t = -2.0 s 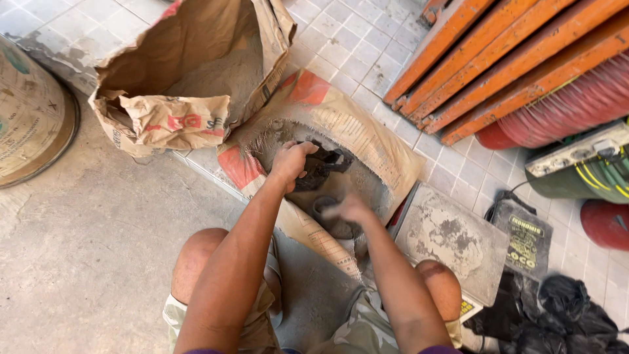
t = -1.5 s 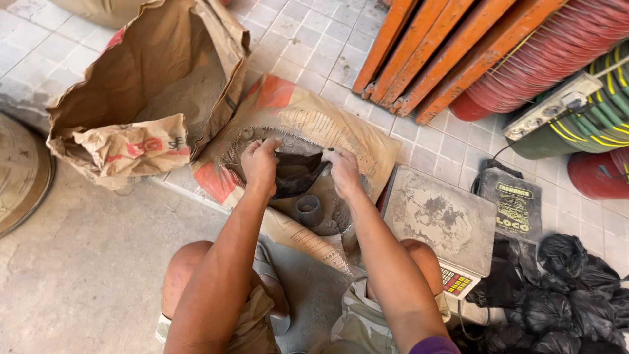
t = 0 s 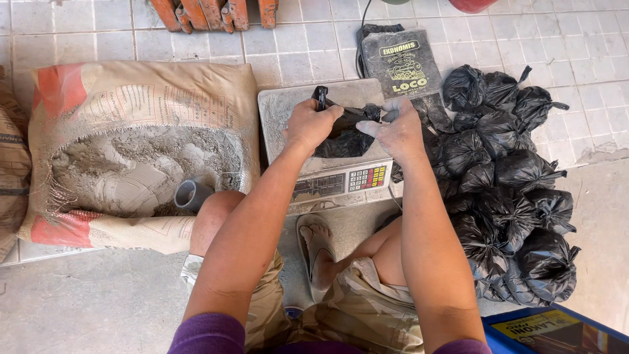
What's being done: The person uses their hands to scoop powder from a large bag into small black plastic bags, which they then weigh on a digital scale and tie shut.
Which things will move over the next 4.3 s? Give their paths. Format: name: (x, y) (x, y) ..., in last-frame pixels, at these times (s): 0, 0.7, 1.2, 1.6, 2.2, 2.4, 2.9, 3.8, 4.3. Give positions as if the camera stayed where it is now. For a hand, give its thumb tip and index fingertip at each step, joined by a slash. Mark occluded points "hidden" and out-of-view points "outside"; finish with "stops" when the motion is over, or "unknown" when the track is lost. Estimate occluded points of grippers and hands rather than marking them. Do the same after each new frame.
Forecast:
small black plastic bag: (345, 133) (342, 132) (338, 135) (340, 135) (228, 142) (146, 165) (94, 204) (88, 204) (96, 221)
gray plastic scoop cup: (193, 196) (193, 196) (193, 196) (193, 196) (193, 196) (193, 196) (186, 197) (204, 170) (128, 177)
left hand: (340, 106)/(332, 113) (333, 103)/(331, 107) (327, 115)/(324, 116) (337, 113)/(329, 111) (175, 106)/(178, 120) (75, 135)/(85, 145) (15, 170)/(42, 176) (41, 176)/(53, 174) (46, 187)/(72, 182)
right hand: (361, 125)/(383, 111) (361, 117)/(370, 115) (360, 116)/(368, 116) (354, 121)/(368, 112) (250, 94)/(253, 92) (174, 130)/(171, 120) (172, 224)/(177, 187) (203, 184)/(201, 175) (105, 215)/(108, 183)

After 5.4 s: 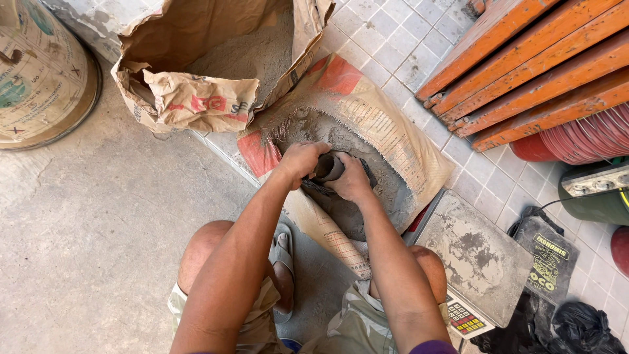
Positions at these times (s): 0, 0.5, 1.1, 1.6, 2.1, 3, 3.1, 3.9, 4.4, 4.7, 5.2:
small black plastic bag: (319, 183) (334, 177) (341, 181) (325, 189) (320, 190) (328, 179) (336, 177) (348, 181) (350, 172) (353, 178) (362, 183)
gray plastic scoop cup: (329, 167) (380, 200) (365, 212) (337, 169) (322, 172) (358, 177) (372, 200) (346, 210) (341, 205) stops
left hand: (329, 149)/(326, 153) (331, 135)/(325, 130) (340, 139)/(330, 133) (336, 157)/(334, 146) (327, 163)/(325, 148) (336, 154)/(330, 137) (335, 147)/(331, 133) (345, 144)/(341, 132) (344, 125)/(341, 116) (354, 137)/(348, 128) (371, 158)/(369, 142)
right hand: (320, 183)/(331, 152) (381, 220)/(382, 196) (360, 231)/(370, 202) (320, 182)/(332, 168) (313, 180)/(321, 161) (353, 198)/(363, 163) (371, 226)/(366, 189) (343, 215)/(373, 200) (387, 152)/(384, 157) (365, 166)/(373, 171) (382, 160)/(386, 164)

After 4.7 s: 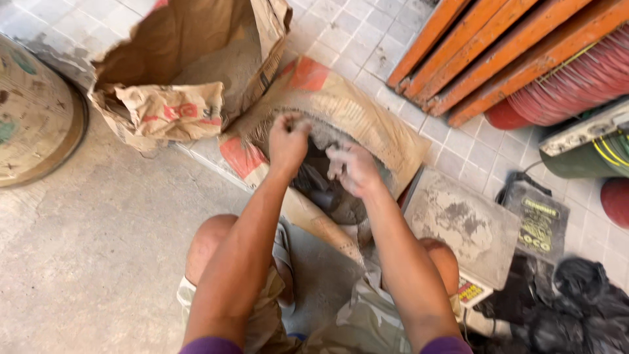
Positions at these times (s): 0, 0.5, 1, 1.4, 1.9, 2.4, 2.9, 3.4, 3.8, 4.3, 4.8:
small black plastic bag: (314, 162) (325, 165) (347, 159) (457, 202) (492, 232) (482, 234) (488, 236) (494, 238) (490, 237) (485, 238) (479, 239)
left hand: (307, 122)/(301, 117) (327, 140)/(324, 126) (339, 127)/(340, 114) (463, 165)/(467, 149) (506, 203)/(507, 190) (497, 214)/(493, 196) (521, 234)/(506, 196) (518, 241)/(502, 204) (509, 238)/(496, 204) (506, 234)/(495, 216) (504, 233)/(492, 219)
right hand: (325, 149)/(332, 152) (340, 141)/(345, 144) (366, 144)/(371, 147) (502, 192)/(505, 196) (528, 228)/(532, 232) (506, 232)/(519, 235) (506, 235)/(527, 235) (516, 238)/(533, 238) (509, 238)/(525, 237) (507, 236)/(520, 236) (498, 232)/(508, 231)

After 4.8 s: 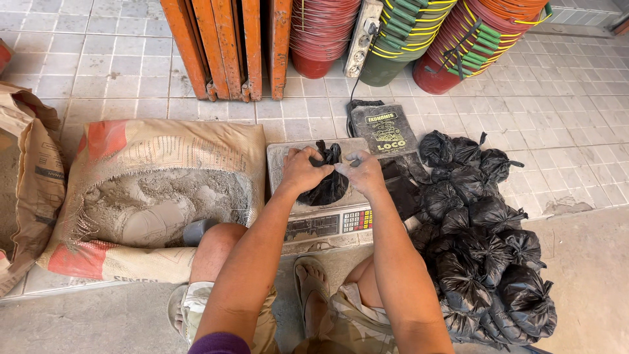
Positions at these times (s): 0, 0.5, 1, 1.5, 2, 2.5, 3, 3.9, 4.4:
left hand: (329, 167)/(318, 162) (322, 146)/(327, 147) (329, 153)/(334, 150) (327, 168)/(329, 164) (327, 155)/(327, 157) (303, 155)/(302, 157) (326, 158)/(328, 157) (322, 171)/(331, 165) (326, 171)/(329, 159)
right hand: (337, 166)/(348, 159) (345, 144)/(345, 143) (322, 172)/(321, 156) (329, 163)/(330, 160) (332, 166)/(330, 164) (341, 176)/(348, 178) (329, 162)/(335, 165) (329, 179)/(327, 177) (331, 172)/(335, 166)

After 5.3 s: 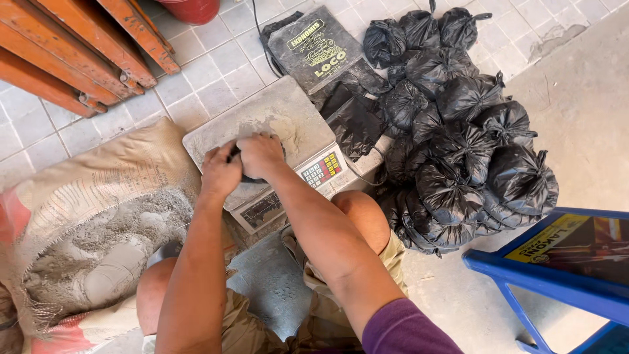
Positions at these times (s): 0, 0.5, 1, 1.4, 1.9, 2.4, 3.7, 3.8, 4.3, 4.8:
small black plastic bag: (252, 167) (277, 176) (400, 249) (432, 265) (489, 289) (477, 287) (457, 287) (456, 288) (378, 214) (378, 214)
left hand: (239, 154)/(236, 143) (269, 143)/(269, 132) (412, 229)/(419, 212) (459, 268)/(462, 247) (498, 286)/(512, 280) (492, 279)/(499, 271) (475, 277)/(480, 259) (484, 283)/(490, 261) (409, 218)/(415, 203) (320, 189)/(316, 154)
right hand: (242, 161)/(244, 156) (271, 153)/(268, 152) (409, 248)/(406, 238) (450, 280)/(449, 269) (490, 285)/(495, 284) (494, 288)/(487, 276) (480, 269)/(476, 271) (484, 273)/(479, 270) (422, 217)/(422, 216) (359, 151)/(369, 132)

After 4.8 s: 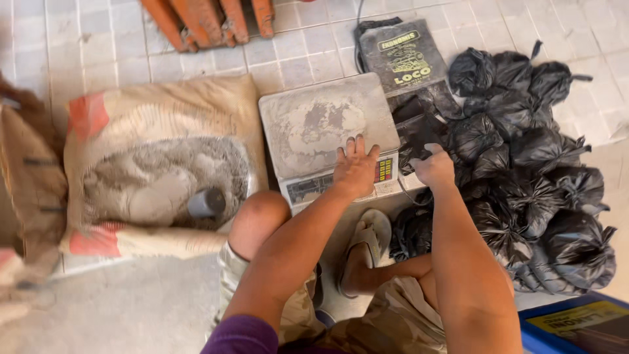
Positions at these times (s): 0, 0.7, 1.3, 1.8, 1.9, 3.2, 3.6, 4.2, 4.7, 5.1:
small black plastic bag: (421, 138) (417, 138) (419, 138) (437, 121) (460, 98) (247, 97) (155, 147) (132, 161) (119, 165) (138, 181)
left hand: (367, 184)/(375, 150) (390, 186)/(396, 160) (387, 186)/(391, 157) (396, 180)/(397, 148) (394, 175)/(394, 145) (217, 104)/(198, 90) (145, 134)/(138, 144) (94, 204)/(88, 200) (93, 162)/(101, 165) (105, 186)/(79, 161)
right hand: (413, 162)/(428, 147) (404, 169)/(400, 171) (411, 167)/(414, 160) (471, 102)/(468, 107) (494, 91)/(498, 102) (270, 79)/(285, 58) (142, 168)/(155, 155) (124, 121)/(128, 127) (108, 169)/(98, 174) (161, 194)/(148, 161)

